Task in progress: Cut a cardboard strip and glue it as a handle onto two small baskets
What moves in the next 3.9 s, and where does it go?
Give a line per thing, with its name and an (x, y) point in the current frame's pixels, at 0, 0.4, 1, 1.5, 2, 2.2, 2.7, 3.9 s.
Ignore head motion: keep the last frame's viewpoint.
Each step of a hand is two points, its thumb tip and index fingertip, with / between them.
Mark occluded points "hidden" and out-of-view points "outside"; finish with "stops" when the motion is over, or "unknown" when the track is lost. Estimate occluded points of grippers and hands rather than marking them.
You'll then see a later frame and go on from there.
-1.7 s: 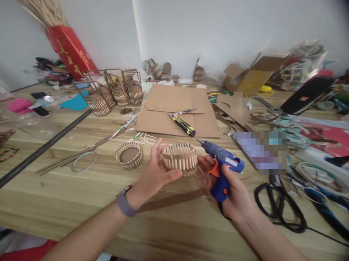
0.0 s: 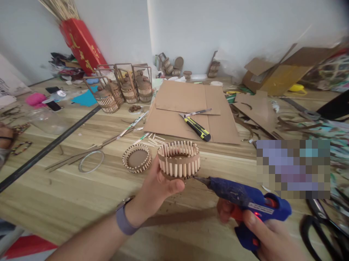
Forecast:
small round cardboard and stick basket: (179, 160) (179, 160) (188, 173) (192, 175) (193, 177) (184, 168) (175, 160) (177, 165)
blue hot glue gun: (249, 201) (247, 199) (245, 192) (240, 191) (242, 193) (258, 194) (249, 196) (247, 199)
left hand: (185, 184)/(177, 147) (185, 187)/(176, 146) (204, 196)/(166, 153) (205, 199)/(177, 158) (209, 202)/(174, 156) (199, 193)/(168, 147) (189, 183)/(159, 140) (191, 194)/(160, 139)
right hand: (242, 210)/(222, 216) (245, 210)/(228, 215) (213, 193)/(219, 188) (208, 189)/(216, 186) (211, 191)/(215, 188) (225, 191)/(223, 185) (239, 204)/(222, 201) (243, 205)/(233, 216)

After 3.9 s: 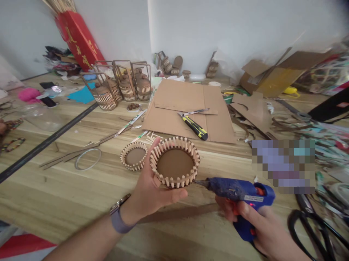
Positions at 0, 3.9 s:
small round cardboard and stick basket: (175, 162) (175, 173)
blue hot glue gun: (242, 195) (250, 208)
left hand: (188, 190)/(158, 137) (184, 199)/(151, 137)
right hand: (238, 201)/(227, 211) (242, 218)/(221, 196)

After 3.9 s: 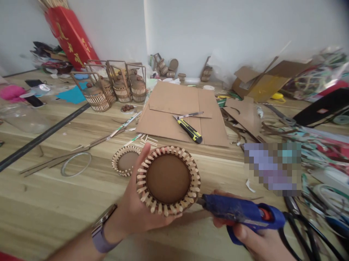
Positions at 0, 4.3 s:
small round cardboard and stick basket: (168, 180) (178, 182)

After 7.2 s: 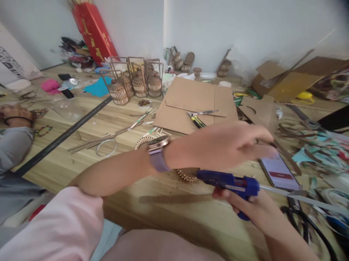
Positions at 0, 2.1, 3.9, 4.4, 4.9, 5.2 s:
small round cardboard and stick basket: (188, 175) (185, 167) (185, 171) (183, 171) (183, 168) (183, 162)
blue hot glue gun: (229, 184) (246, 193) (247, 197) (246, 200) (245, 194) (254, 189)
translucent glue stick: (300, 199) (292, 194) (294, 196) (308, 199) (304, 195) (327, 210)
left hand: (270, 161)/(267, 157) (189, 188)/(170, 141) (189, 193)/(171, 144) (186, 191)/(170, 145) (185, 187)/(168, 143) (186, 175)/(178, 145)
right hand: (220, 188)/(216, 194) (237, 198)/(230, 209) (237, 204)/(227, 208) (237, 207)/(230, 208) (238, 198)/(232, 205) (240, 189)/(235, 196)

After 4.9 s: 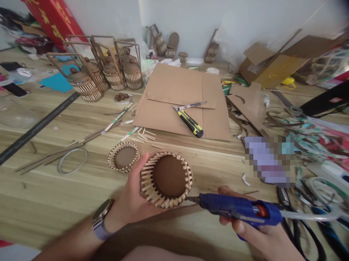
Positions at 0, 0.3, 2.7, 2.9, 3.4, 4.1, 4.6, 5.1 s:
small round cardboard and stick basket: (167, 179) (169, 168) (170, 170) (170, 170) (170, 167) (166, 173) stops
blue hot glue gun: (240, 210) (249, 202) (256, 198) (250, 197) (244, 194) (236, 201) (233, 200) (232, 202)
translucent glue stick: (314, 216) (342, 236) outside (326, 254) (314, 222) (291, 205) (290, 203) (292, 206)
left hand: (170, 204)/(144, 153) (172, 185)/(160, 149) unknown
right hand: (233, 222)/(224, 223) (234, 206)/(227, 208) (230, 193)/(224, 191) (227, 193)/(222, 191) (227, 194)/(220, 195) (226, 206)/(218, 215) (224, 208)/(216, 217) (223, 208)/(215, 215)

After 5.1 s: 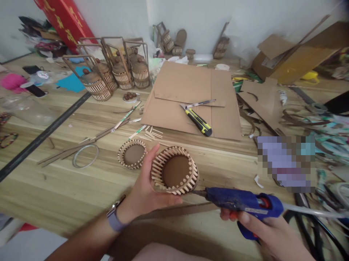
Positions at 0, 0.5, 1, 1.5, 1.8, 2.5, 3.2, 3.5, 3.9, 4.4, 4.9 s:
small round cardboard and stick basket: (174, 170) (172, 165) (173, 166) (170, 160) (170, 159) (174, 168) (177, 170) (177, 166) (178, 162) (181, 162) (182, 163)
blue hot glue gun: (244, 204) (256, 210) (259, 201) (275, 209) (278, 211) (280, 214) (268, 206) (266, 205) (259, 228) (243, 223) (242, 223)
translucent glue stick: (316, 212) (329, 227) (344, 227) outside outside outside outside outside hidden hidden hidden
left hand: (182, 202)/(157, 144) (180, 191)/(157, 144) (172, 185)/(171, 150) (182, 178)/(188, 158) (182, 175)/(185, 162) (181, 183)/(180, 137) (171, 192)/(176, 147) unknown
right hand: (235, 208)/(226, 216) (244, 217)/(230, 215) (248, 206)/(239, 213) (265, 216)/(240, 211) (268, 220)/(241, 215) (270, 221)/(242, 215) (254, 210)/(244, 215) (246, 210)/(239, 212) (233, 220)/(231, 209) (233, 221)/(226, 206) (234, 219)/(226, 205)

